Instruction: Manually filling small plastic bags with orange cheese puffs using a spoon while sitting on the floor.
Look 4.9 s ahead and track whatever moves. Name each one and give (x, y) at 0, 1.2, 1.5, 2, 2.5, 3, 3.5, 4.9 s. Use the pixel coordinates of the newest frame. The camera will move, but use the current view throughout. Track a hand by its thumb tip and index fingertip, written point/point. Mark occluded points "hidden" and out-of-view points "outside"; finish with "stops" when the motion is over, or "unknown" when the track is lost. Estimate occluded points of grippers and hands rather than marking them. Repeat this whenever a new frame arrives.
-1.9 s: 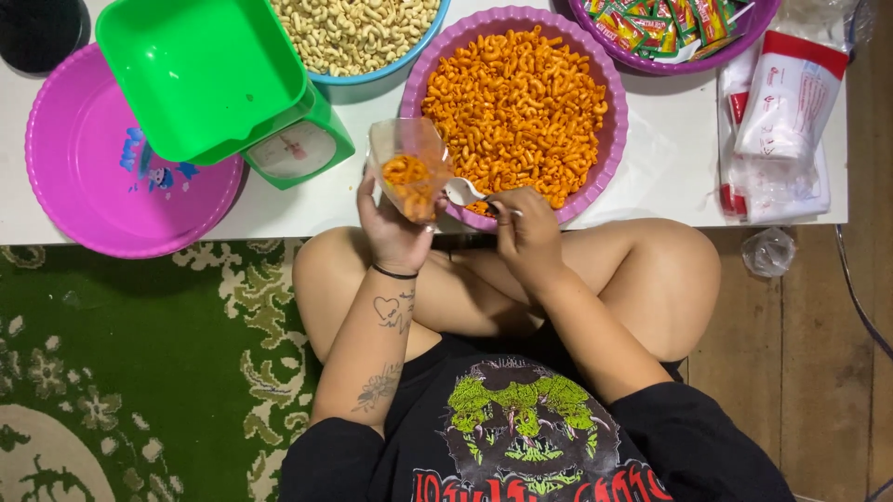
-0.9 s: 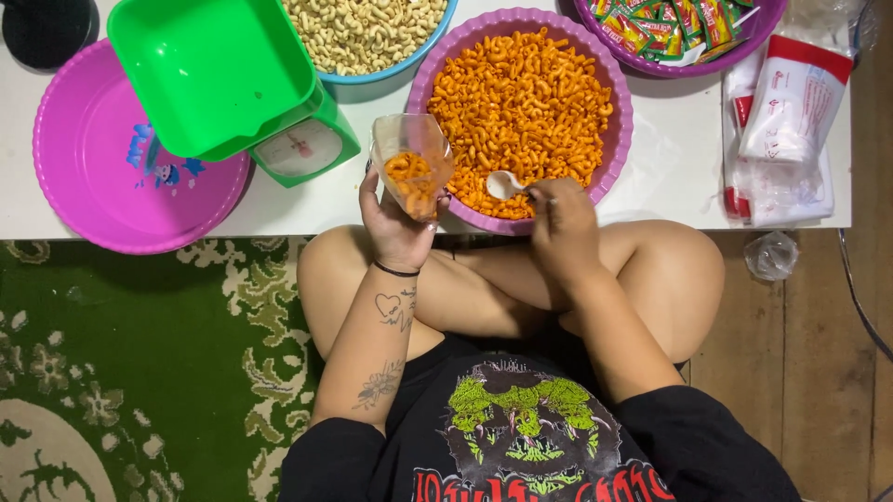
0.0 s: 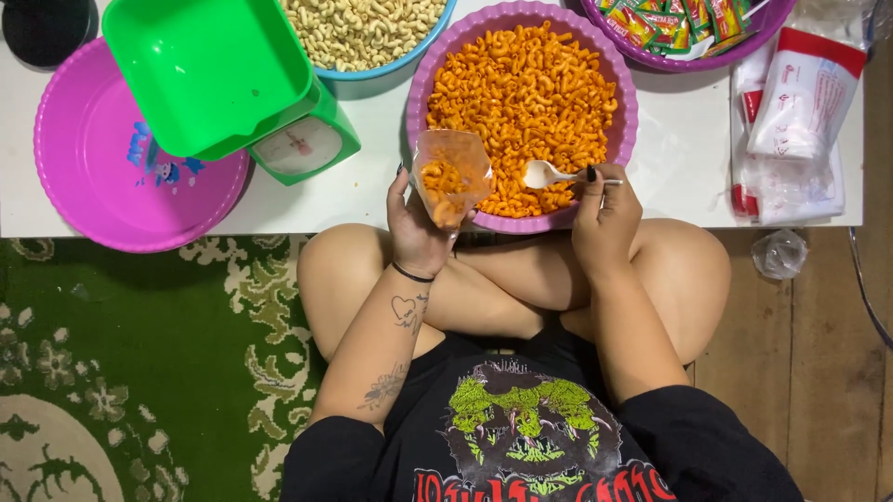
small clear plastic bag of orange puffs: (452, 176) (482, 195) stops
white plastic spoon: (568, 177) (514, 189) (500, 193) (495, 201) (497, 197) (502, 199) stops
left hand: (399, 168)/(438, 159) (425, 172)/(460, 162) (427, 172)/(464, 163) (428, 169)/(469, 164) (429, 174)/(468, 167) (428, 178)/(477, 161) stops
right hand: (596, 170)/(579, 179) (531, 174)/(524, 180) (510, 180)/(508, 189) (497, 195)/(504, 210) (500, 194)/(502, 209) (519, 226)/(500, 208) (529, 236)/(503, 216) (526, 221)/(508, 203)

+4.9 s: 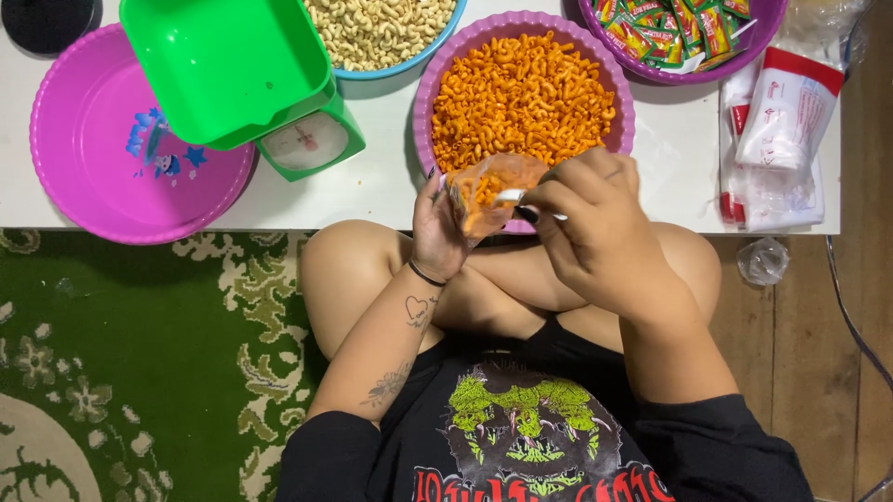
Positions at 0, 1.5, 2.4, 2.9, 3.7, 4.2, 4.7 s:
white plastic spoon: (519, 198) (515, 189) (525, 196) (502, 198) (509, 191) (524, 201) (544, 188)
left hand: (434, 175)/(481, 162) (433, 178)/(471, 166) (423, 173)/(461, 162) stops
right hand: (540, 216)/(524, 198) (522, 212)/(512, 197) (536, 216)/(519, 212) (508, 207)/(498, 213) (513, 201)/(500, 210) (541, 230)/(523, 218) (556, 175)/(555, 187)

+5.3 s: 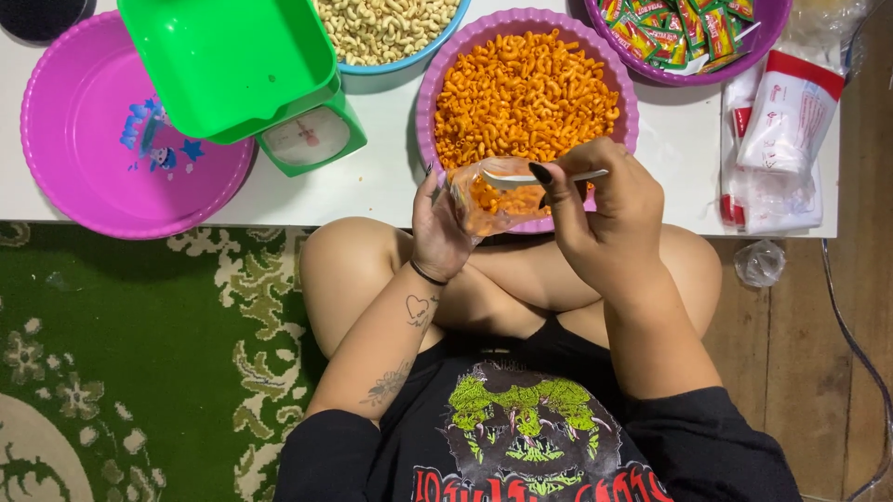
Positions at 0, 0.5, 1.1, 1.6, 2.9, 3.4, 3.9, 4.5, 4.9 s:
small clear plastic bag of orange puffs: (494, 195) (493, 195) (474, 184) (467, 180) (460, 177) (462, 177) (490, 196) stops
white plastic spoon: (534, 179) (534, 187) (613, 180) (564, 204) (542, 193) (584, 182) (602, 186) (545, 208) (533, 212)
left hand: (427, 165)/(468, 159) (427, 166)/(467, 158) (412, 168)/(452, 159) (406, 164)/(450, 157) (401, 165)/(445, 156) (400, 164)/(445, 156) (439, 178)/(485, 165) (435, 174)/(480, 161) (435, 173)/(479, 156)
right hand: (548, 160)/(557, 178) (546, 173)/(554, 185) (664, 170)/(654, 184) (593, 198)/(586, 205) (572, 190)/(564, 196) (645, 180)/(635, 189) (667, 178)/(670, 175) (586, 209)/(573, 203) (561, 212)/(552, 205)

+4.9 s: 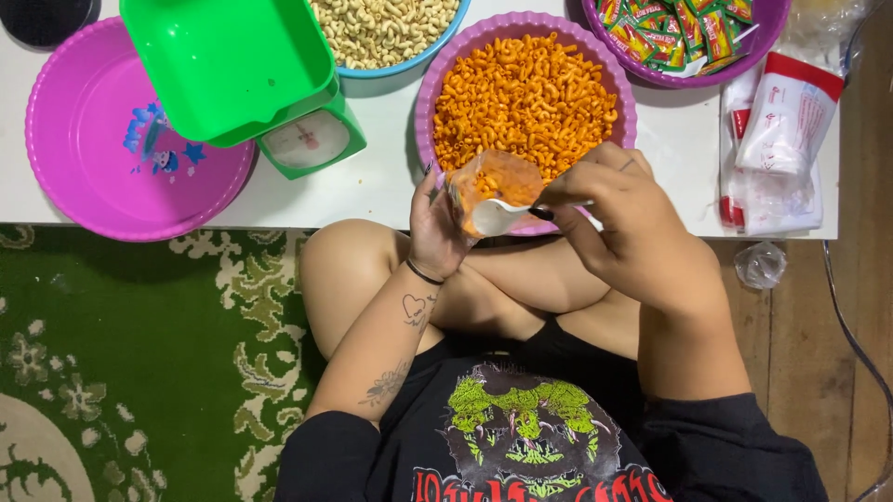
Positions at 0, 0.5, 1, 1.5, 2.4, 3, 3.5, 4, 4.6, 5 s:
small clear plastic bag of orange puffs: (491, 192) (491, 191) (480, 188) (467, 180) (469, 182) (482, 187) (486, 191) (479, 198) (479, 197) (482, 184)
white plastic spoon: (527, 211) (523, 207) (615, 175) (580, 183) (571, 195) (626, 185) (552, 199) (498, 188) (497, 197) (661, 139)
left hand: (432, 172)/(477, 155) (429, 172)/(476, 159) (423, 172)/(470, 154) (407, 165)/(451, 154) (406, 165)/(452, 154) (420, 173)/(464, 158) stops
right hand: (555, 211)/(546, 203) (558, 205)/(546, 196) (689, 167)/(688, 170) (610, 173)/(604, 185) (614, 188)/(609, 198) (705, 186)/(713, 185) (585, 218)/(581, 213) (507, 180)/(513, 170) (512, 179)/(516, 169) (759, 131)/(753, 131)

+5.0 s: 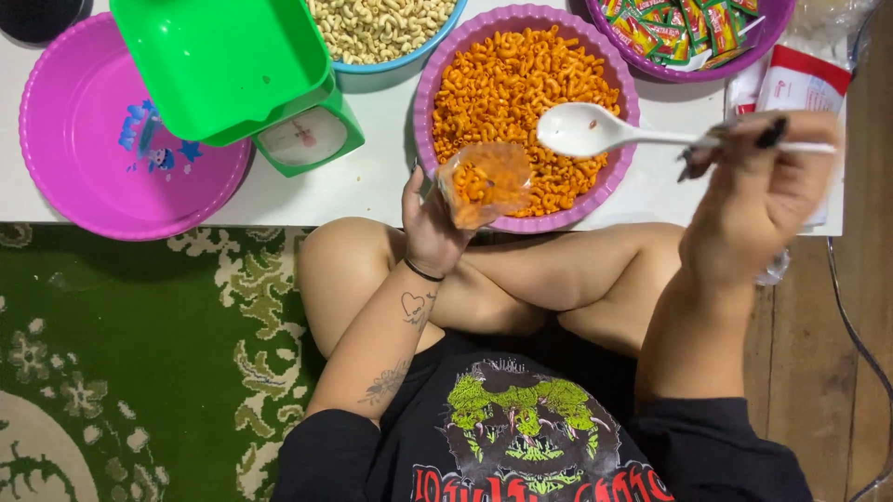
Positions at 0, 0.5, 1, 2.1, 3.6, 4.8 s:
white plastic spoon: (664, 138) (560, 183) (560, 179) (546, 193) (505, 197) (639, 146)
right hand: (764, 129)/(758, 130) (586, 174)/(582, 185) (603, 168)/(598, 175) (589, 199)/(576, 194) (538, 201)/(527, 190) (716, 143)/(701, 153)

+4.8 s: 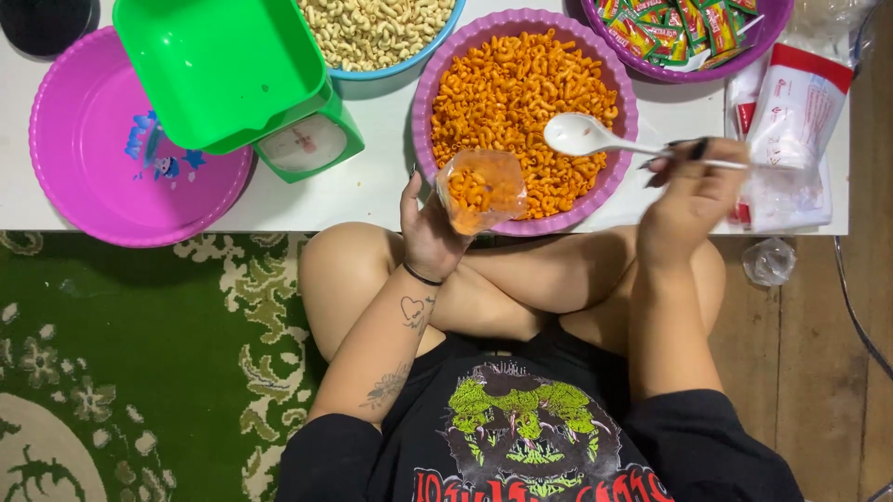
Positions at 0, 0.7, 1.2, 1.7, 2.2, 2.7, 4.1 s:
white plastic spoon: (632, 146) (573, 180) (599, 178) (535, 196) (504, 204) (502, 200) (699, 185)
right hand: (708, 142)/(694, 152) (613, 168)/(603, 179) (670, 171)/(657, 185) (571, 188)/(565, 193) (526, 189)/(523, 199) (530, 186)/(526, 197) (806, 200)/(791, 204)

